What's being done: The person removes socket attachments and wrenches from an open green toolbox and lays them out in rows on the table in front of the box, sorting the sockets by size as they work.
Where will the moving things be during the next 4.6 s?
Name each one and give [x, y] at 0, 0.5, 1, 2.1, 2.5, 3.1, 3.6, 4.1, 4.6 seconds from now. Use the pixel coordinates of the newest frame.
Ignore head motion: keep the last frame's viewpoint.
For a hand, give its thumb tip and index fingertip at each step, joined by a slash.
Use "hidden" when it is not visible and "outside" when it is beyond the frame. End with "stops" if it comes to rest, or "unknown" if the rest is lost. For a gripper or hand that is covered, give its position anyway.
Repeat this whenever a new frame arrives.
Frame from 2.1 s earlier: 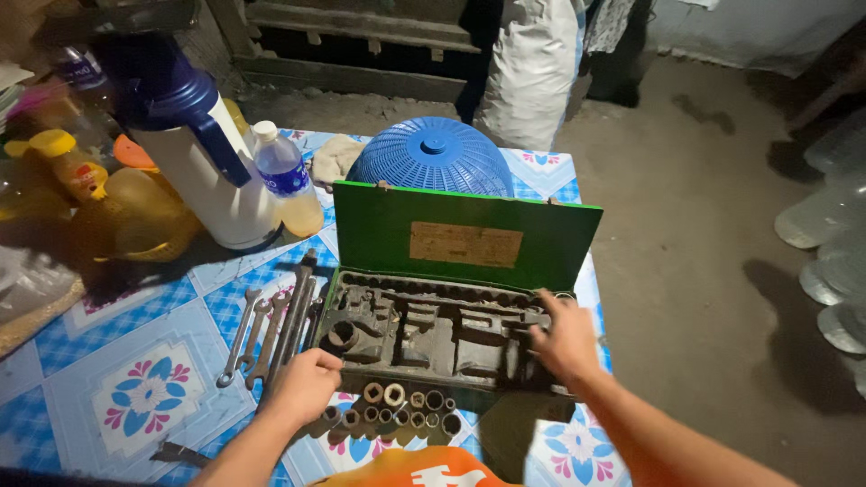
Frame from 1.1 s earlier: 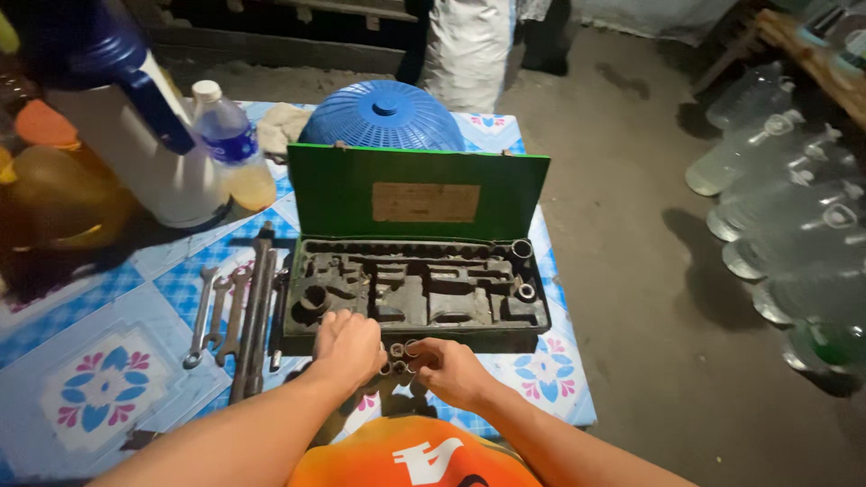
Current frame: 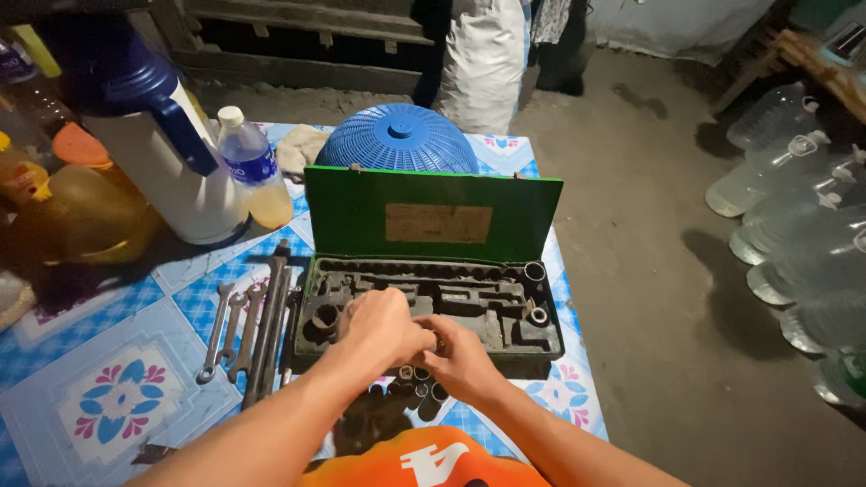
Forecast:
shiny thick-rimmed socket: hidden [528, 309] [541, 293] [530, 296] stops
dull square-drive socket: hidden hidden hidden hidden hidden [415, 322] [521, 279] [511, 262] [516, 265]
left hand: [419, 344]/[395, 338] [424, 340]/[418, 340] [408, 336]/[404, 343] [361, 373]/[350, 368] [391, 353]/[363, 352] [411, 317]/[408, 340] [409, 345]/[406, 358] [396, 342]/[395, 355] [396, 340]/[396, 352]
right hand: [408, 356]/[406, 325] [526, 308]/[532, 301] [531, 299]/[543, 293] [475, 367]/[474, 347] [443, 366]/[438, 337] [426, 336]/[428, 295] [526, 277]/[525, 284] [507, 270]/[509, 260] [513, 276]/[517, 255]

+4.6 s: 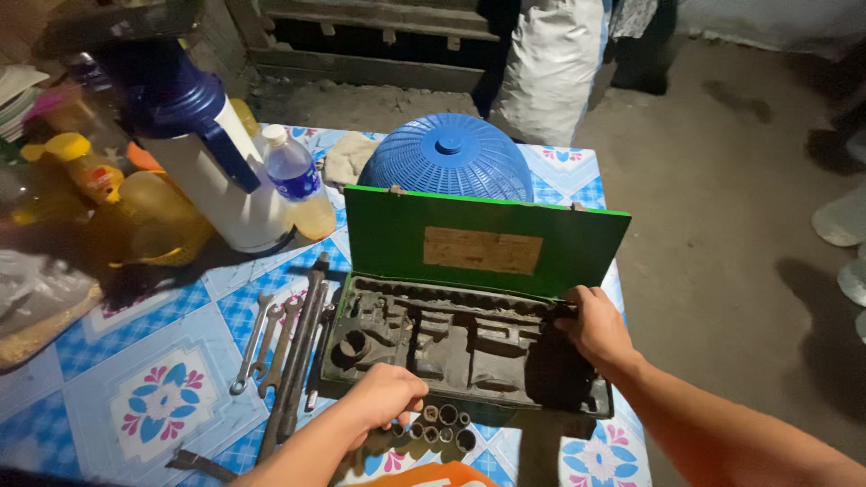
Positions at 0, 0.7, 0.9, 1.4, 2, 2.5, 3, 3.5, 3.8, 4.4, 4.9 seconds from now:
medium dark socket: [448, 414] [448, 414] [448, 414] [448, 414] hidden hidden [432, 374] [476, 371] [556, 315] [543, 309] [542, 314]
left hand: [423, 389]/[422, 402] [354, 355]/[359, 374] [325, 373]/[331, 382] [358, 453]/[359, 434] [441, 442]/[438, 417] [445, 431]/[422, 415] [408, 373]/[407, 391] [433, 386]/[429, 390] [419, 394]/[419, 398] [416, 401]/[418, 400] [418, 412]/[420, 408]
right hand: [561, 322]/[568, 298] [532, 366]/[540, 368] [499, 415]/[489, 398] [451, 477]/[478, 437] outside/[480, 448] outside/[478, 439] [431, 414]/[438, 364] [464, 390]/[469, 365] [540, 327]/[555, 313] [533, 323]/[544, 302] [533, 362]/[540, 352]

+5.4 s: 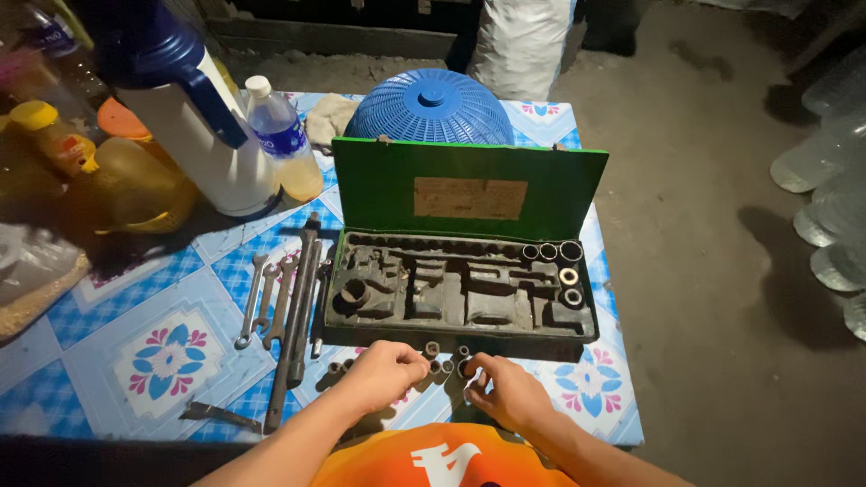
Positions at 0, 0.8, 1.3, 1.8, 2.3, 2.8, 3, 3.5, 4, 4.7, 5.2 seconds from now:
wide dark steel socket: [467, 368] [473, 330] [530, 249] [515, 242] [519, 247] [510, 247] stops
small dark socket: hidden hidden hidden hidden hidden hidden [368, 367] [368, 367] [366, 361] [326, 248] [331, 243]
left hand: [423, 370]/[426, 374] [475, 345]/[464, 325] [449, 321]/[443, 319] [444, 317]/[440, 316] [444, 316]/[439, 314] [432, 314]/[431, 313] [395, 293]/[400, 317] [322, 366]/[327, 342] [367, 376]/[364, 355] [337, 255]/[324, 243] [336, 252]/[334, 240]
right hand: [470, 395]/[471, 375] [490, 337]/[486, 334] [520, 265]/[529, 247] [511, 248]/[511, 229] [519, 259]/[518, 233] [543, 260]/[539, 240] [531, 284]/[519, 254] [461, 377]/[445, 353] [457, 384]/[440, 367] [450, 361]/[434, 345] [450, 351]/[437, 338]

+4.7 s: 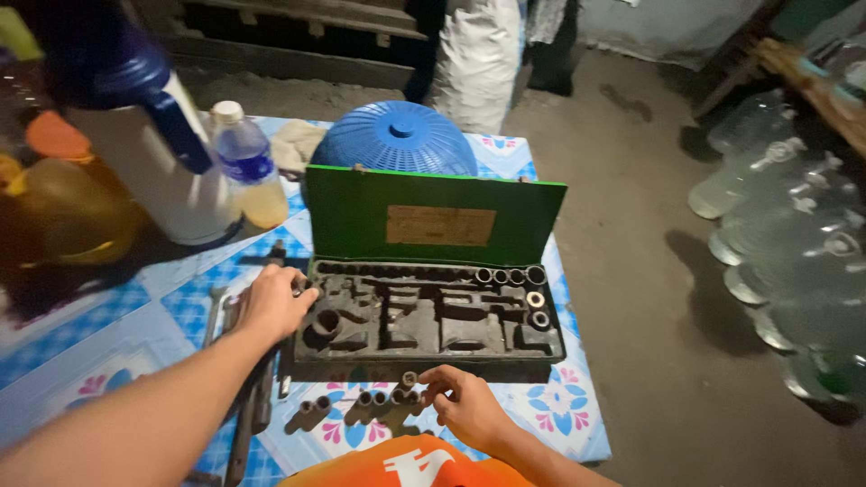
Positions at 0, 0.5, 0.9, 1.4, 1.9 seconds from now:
left hand: [316, 293]/[301, 280] [314, 289]/[310, 276] [306, 291]/[314, 279] [314, 297]/[309, 289] [302, 399]/[313, 368]

